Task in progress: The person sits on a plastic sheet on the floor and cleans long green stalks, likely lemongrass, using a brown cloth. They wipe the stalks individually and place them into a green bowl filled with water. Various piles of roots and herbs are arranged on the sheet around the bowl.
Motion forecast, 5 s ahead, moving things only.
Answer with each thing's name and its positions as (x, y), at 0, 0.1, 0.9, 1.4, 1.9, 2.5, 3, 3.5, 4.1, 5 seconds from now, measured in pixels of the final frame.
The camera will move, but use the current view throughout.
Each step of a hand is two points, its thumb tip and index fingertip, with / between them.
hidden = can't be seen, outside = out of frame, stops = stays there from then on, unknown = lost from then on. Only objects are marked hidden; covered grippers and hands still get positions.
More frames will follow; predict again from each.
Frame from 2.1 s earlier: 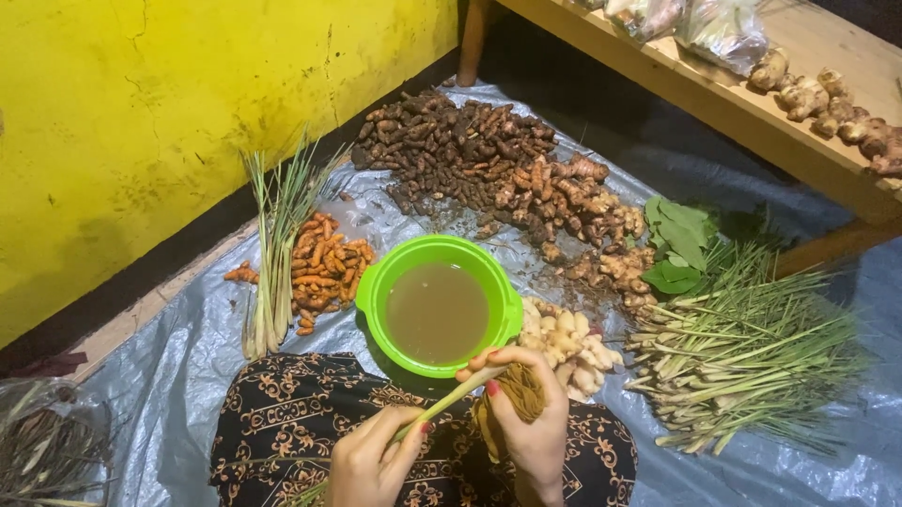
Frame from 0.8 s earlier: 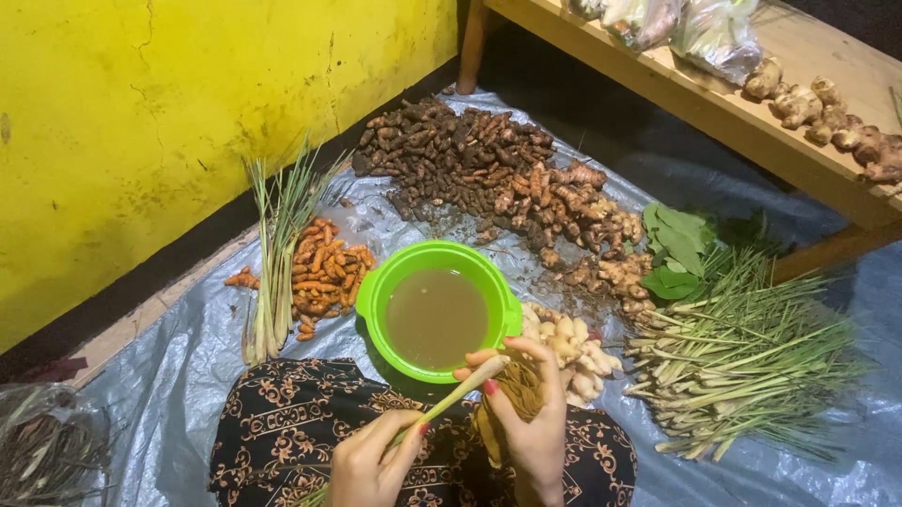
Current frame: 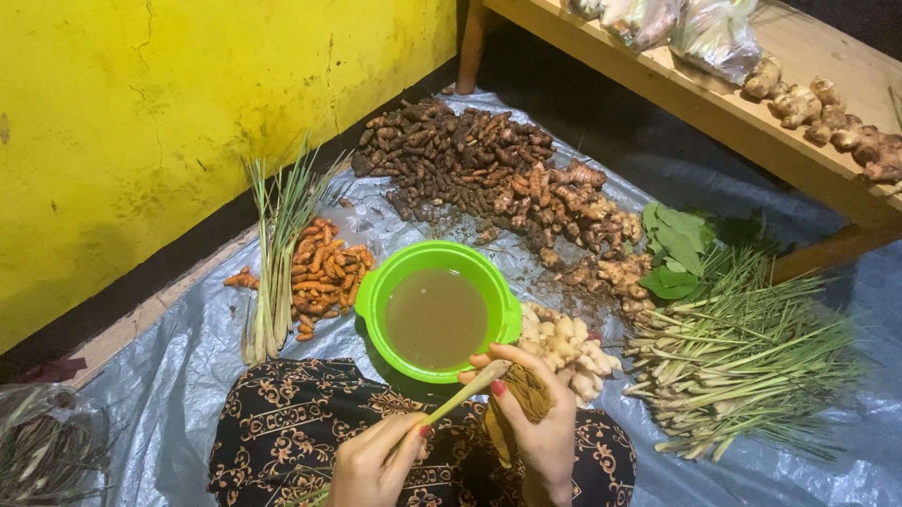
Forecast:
right hand: (490, 386)/(494, 348) (492, 386)/(494, 349) (512, 384)/(503, 359) (506, 390)/(498, 357) (500, 392)/(498, 363) (497, 396)/(496, 360) (487, 395)/(499, 350) (490, 394)/(496, 350) (490, 391)/(493, 372) (503, 386)/(495, 360)

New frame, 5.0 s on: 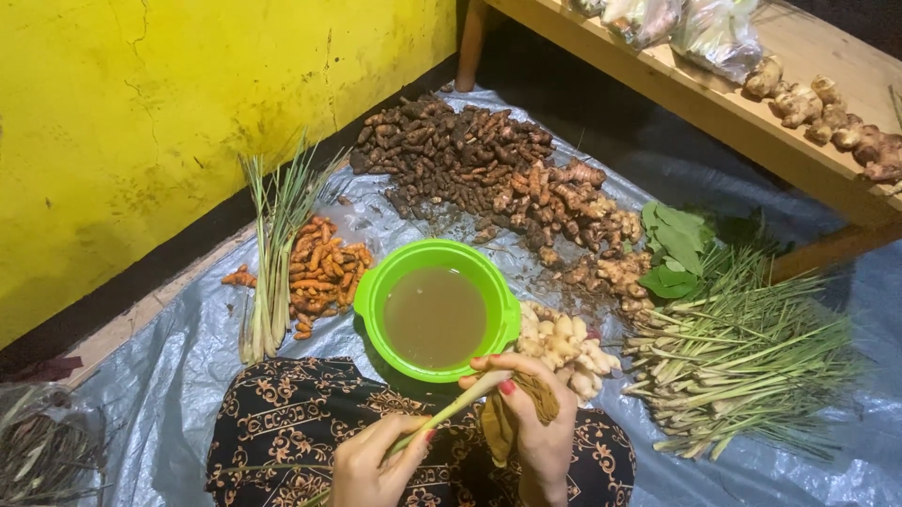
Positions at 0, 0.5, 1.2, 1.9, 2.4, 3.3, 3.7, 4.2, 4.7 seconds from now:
lemongrass stalk: (434, 421) (434, 421) (427, 412) (439, 420) (435, 415) (449, 432) (442, 419) (436, 413) (388, 360)
brown cloth: (510, 414) (510, 414) (488, 389) (498, 397) (495, 390) (505, 412) (502, 406) (496, 402) (484, 394)
left hand: (426, 437)/(426, 427) (427, 437)/(425, 426) (422, 424)/(423, 417) (435, 434)/(435, 428) (429, 429)/(428, 425) (448, 442)/(444, 438) (437, 434)/(438, 422) (429, 425)/(433, 410) (390, 384)/(404, 341)
right hand: (503, 385)/(495, 359) (506, 387)/(497, 354) (461, 370)/(474, 342) (516, 357)/(490, 351) (474, 372)/(483, 339) (521, 376)/(505, 362) (523, 367)/(491, 348) (506, 366)/(490, 357) (471, 391)/(458, 381)

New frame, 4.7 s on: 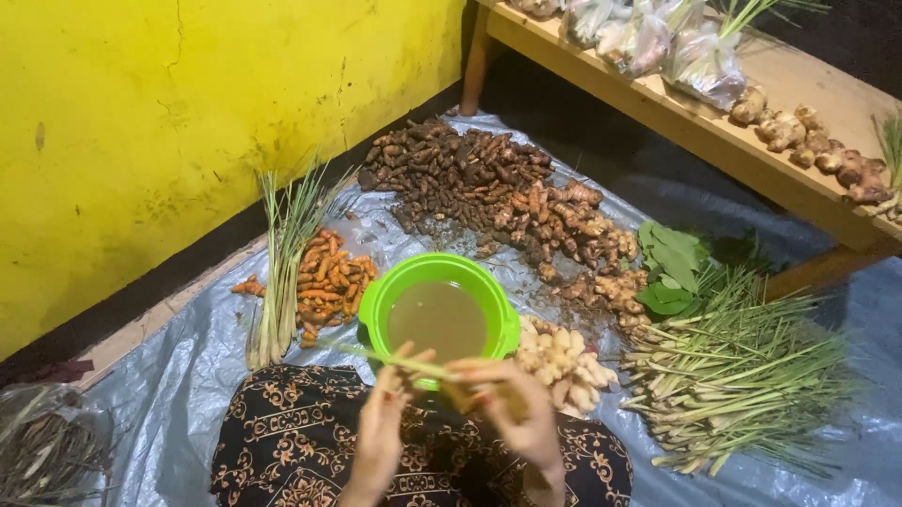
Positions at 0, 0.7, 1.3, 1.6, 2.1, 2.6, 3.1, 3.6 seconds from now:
lemongrass stalk: (395, 362) (268, 237) (266, 261) hidden hidden hidden hidden hidden
brown cloth: (486, 394) (561, 384) (658, 426) (634, 417) (607, 399) hidden hidden hidden
left hand: (397, 385)/(410, 345) (283, 298)/(281, 283) (269, 320)/(268, 315) (278, 323)/(272, 315) (401, 366)/(401, 359) (442, 400)/(436, 381) (447, 429)/(433, 412) (396, 405)/(372, 424)
right hand: (474, 392)/(462, 382) (561, 364)/(557, 334) (691, 398)/(693, 402) (662, 391)/(657, 389) (622, 375)/(625, 364) (622, 372)/(624, 353) (615, 346)/(627, 334) (610, 346)/(636, 331)

